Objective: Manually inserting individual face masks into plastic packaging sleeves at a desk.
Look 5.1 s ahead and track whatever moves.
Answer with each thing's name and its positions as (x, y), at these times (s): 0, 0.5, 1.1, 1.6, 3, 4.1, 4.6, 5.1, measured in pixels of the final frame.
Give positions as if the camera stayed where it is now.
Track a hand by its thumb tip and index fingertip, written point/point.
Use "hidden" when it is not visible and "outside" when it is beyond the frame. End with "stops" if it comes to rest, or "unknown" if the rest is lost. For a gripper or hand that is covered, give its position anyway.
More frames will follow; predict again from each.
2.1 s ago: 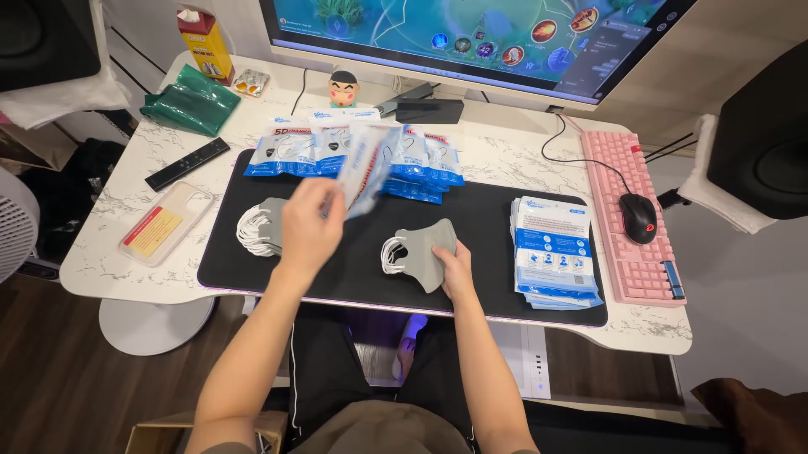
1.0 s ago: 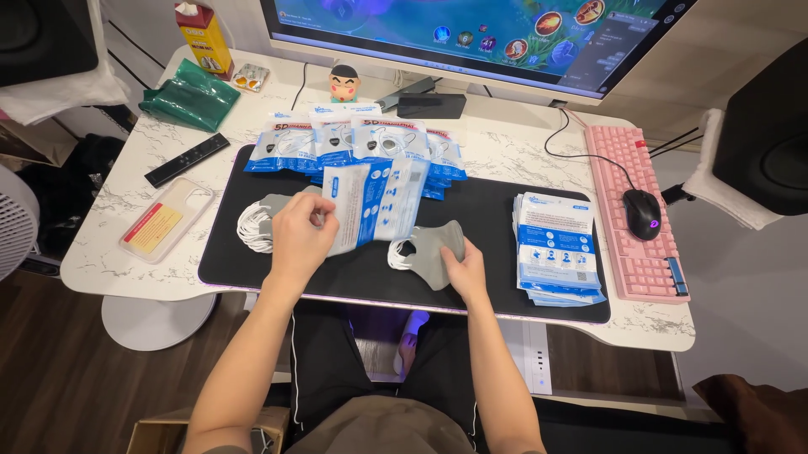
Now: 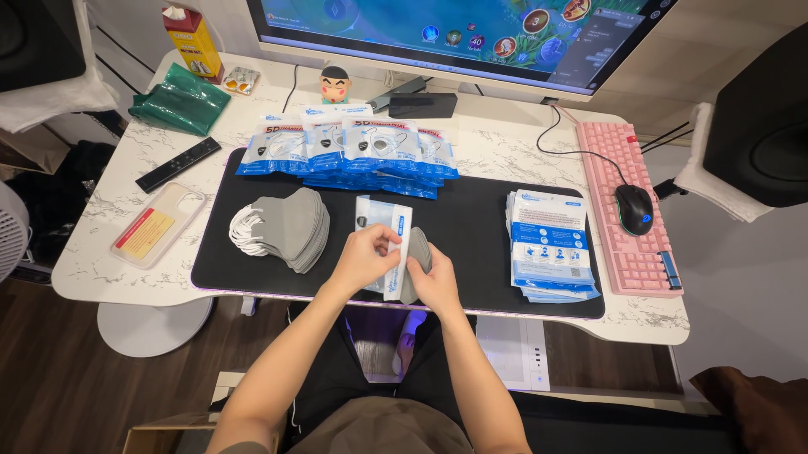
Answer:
blue and white plastic mask sleeve: (383, 242) (372, 253) (377, 251) (385, 246) (404, 247) (414, 253) (406, 262) (401, 263)
left hand: (401, 254)/(398, 242) (389, 252)/(399, 256) (411, 279)/(408, 261) (406, 268)/(419, 252) (425, 268)/(434, 247) (401, 243)/(403, 239) (389, 227)/(392, 230) (382, 225)/(385, 227)
right hand: (410, 258)/(405, 244) (431, 254)/(431, 242) (417, 264)/(413, 258) (415, 267)/(423, 263) (405, 254)/(411, 254) (424, 248)/(446, 220) (410, 251)/(423, 237) (428, 228)/(426, 227)

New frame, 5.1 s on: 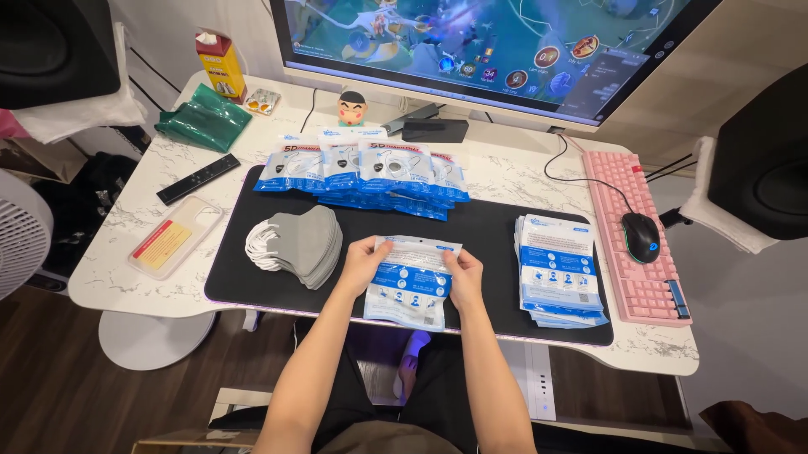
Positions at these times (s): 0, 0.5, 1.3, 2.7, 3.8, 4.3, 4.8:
blue and white plastic mask sleeve: (412, 281) (410, 284) (407, 290) (406, 297) stops
left hand: (395, 243)/(397, 245) (397, 244)/(398, 246) (401, 253)/(402, 252) (407, 259)/(407, 254) (404, 255)/(405, 250) stops
right hand: (440, 248)/(438, 247) (438, 250)/(438, 250) (422, 262)/(428, 259) (421, 260)/(421, 259) (408, 257)/(406, 256) (405, 257)/(403, 255) (407, 261)/(411, 258)

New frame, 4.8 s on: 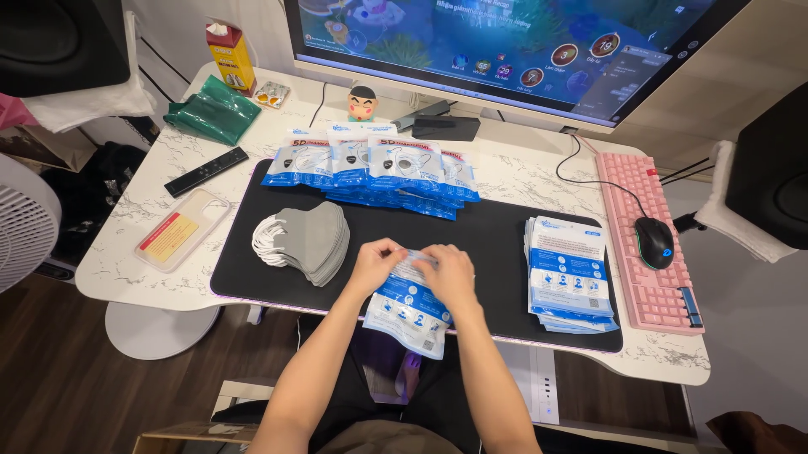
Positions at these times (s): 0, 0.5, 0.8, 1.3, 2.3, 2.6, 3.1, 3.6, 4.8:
blue and white plastic mask sleeve: (412, 303) (434, 268) (442, 248) (308, 116) (306, 156) stops
grey face mask: hidden hidden (311, 238) (311, 238) (313, 234) (341, 227) (432, 275) (433, 279) (436, 272)
left hand: (408, 253)/(406, 257) (400, 243)/(407, 234) (431, 260)/(425, 244) (306, 145)/(311, 118) (313, 222)/(306, 204) (336, 212)/(331, 207) (435, 260)/(435, 253) (438, 263)/(435, 253) (319, 217)/(312, 204)
right hand: (415, 260)/(419, 258) (477, 253)/(479, 254) (485, 243)/(486, 253) (477, 253)/(476, 244) (439, 257)/(434, 246) (440, 257)/(430, 248) (438, 260)/(435, 264) (435, 265)/(429, 259) (440, 261)/(434, 252)

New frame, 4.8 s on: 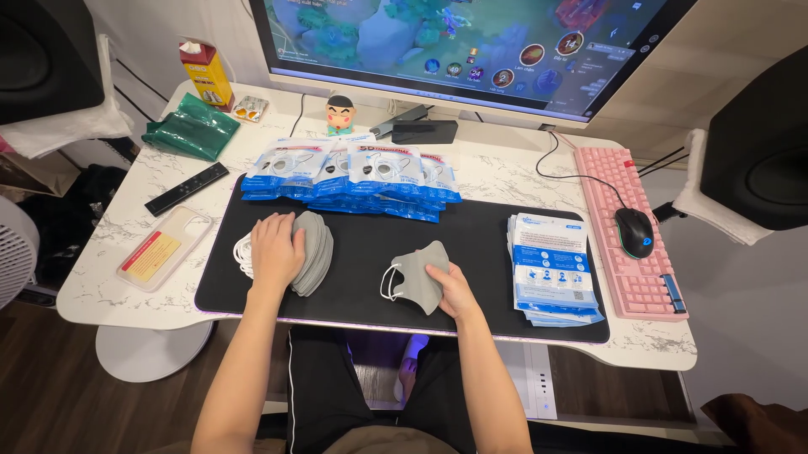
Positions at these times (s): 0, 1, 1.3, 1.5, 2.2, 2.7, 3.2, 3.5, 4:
grey face mask: (300, 247) (311, 246) (361, 269) (408, 278) (420, 275) (418, 276) (417, 277) (417, 277) (427, 275)
grey face mask: hidden hidden (294, 257) (294, 257) (294, 257) (294, 257) (294, 257) (305, 255) (389, 280)
left hand: (301, 229)/(294, 216) (304, 222)/(304, 217) (362, 245)/(364, 234) (408, 256)/(407, 242) (370, 229)/(367, 222) (291, 226)/(291, 218) (300, 224)/(293, 219) (297, 223)/(290, 222) (381, 240)/(383, 234)
right hand: (423, 265)/(417, 255) (427, 263)/(421, 255) (427, 263)/(420, 255) (440, 250)/(422, 247) (422, 266)/(420, 253) (424, 263)/(419, 251) (424, 262)/(419, 251) (424, 262)/(418, 252) (431, 255)/(422, 250)

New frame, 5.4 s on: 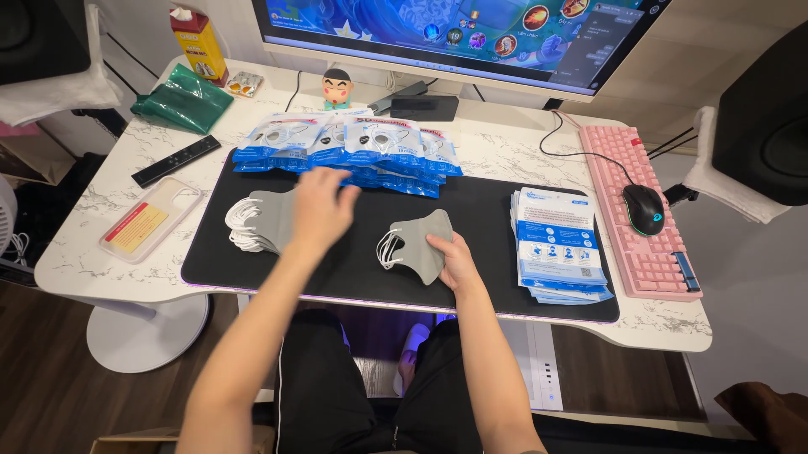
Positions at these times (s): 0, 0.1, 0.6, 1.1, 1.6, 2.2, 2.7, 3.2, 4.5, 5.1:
grey face mask: (274, 218) (274, 218) (274, 218) (274, 218) (294, 212) (427, 246) (431, 247) (415, 247) (414, 246) (435, 247)
grey face mask: hidden hidden hidden hidden hidden (280, 218) (280, 218) (280, 218) (299, 215) (407, 247)
left hand: (354, 186)/(349, 176) (310, 179)/(311, 172) (300, 197)/(293, 188) (301, 196)/(291, 189) (296, 189)/(295, 184) (423, 222)/(424, 212) (429, 226)/(426, 219) (331, 182)/(327, 178) (296, 194)/(291, 192) (409, 222)/(409, 214)
right hand: (426, 236)/(424, 226) (425, 236)/(423, 226) (426, 236)/(424, 226) (426, 236)/(424, 225) (425, 235)/(424, 225) (449, 213)/(427, 217) (427, 236)/(422, 226) (427, 235)/(424, 226) (426, 234)/(422, 225) (432, 230)/(426, 227)

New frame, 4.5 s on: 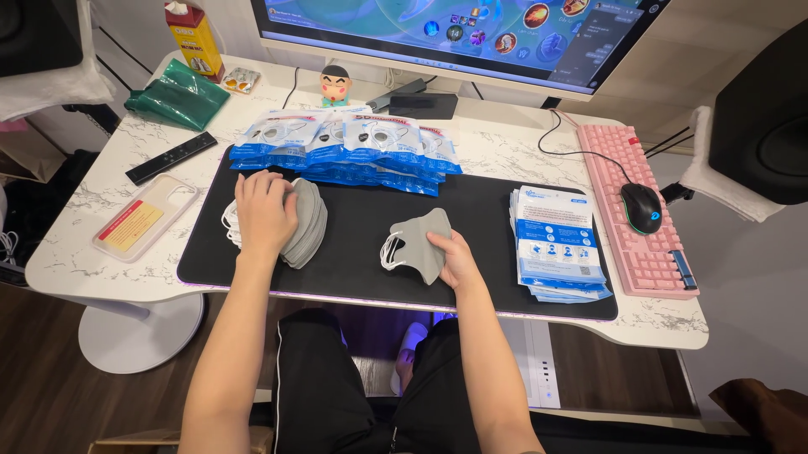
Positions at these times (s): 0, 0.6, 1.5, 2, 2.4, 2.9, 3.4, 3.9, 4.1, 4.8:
grey face mask: (419, 246) (438, 248) hidden hidden hidden hidden hidden hidden hidden hidden
grey face mask: (299, 214) (409, 247) (432, 247) (420, 247) (420, 247) (419, 247) (420, 247) (421, 246) (428, 247) hidden
grey face mask: hidden (294, 216) (294, 216) (294, 216) (294, 216) (294, 216) (304, 217) (352, 219) (393, 230) (439, 244)
left hand: (295, 193)/(289, 191) (410, 221)/(410, 213) (431, 227)/(425, 216) (384, 204)/(376, 200) (297, 193)/(294, 192) (301, 195)/(292, 188) (299, 195)/(291, 190) (342, 196)/(341, 194) (381, 208)/(383, 204) (426, 224)/(426, 212)

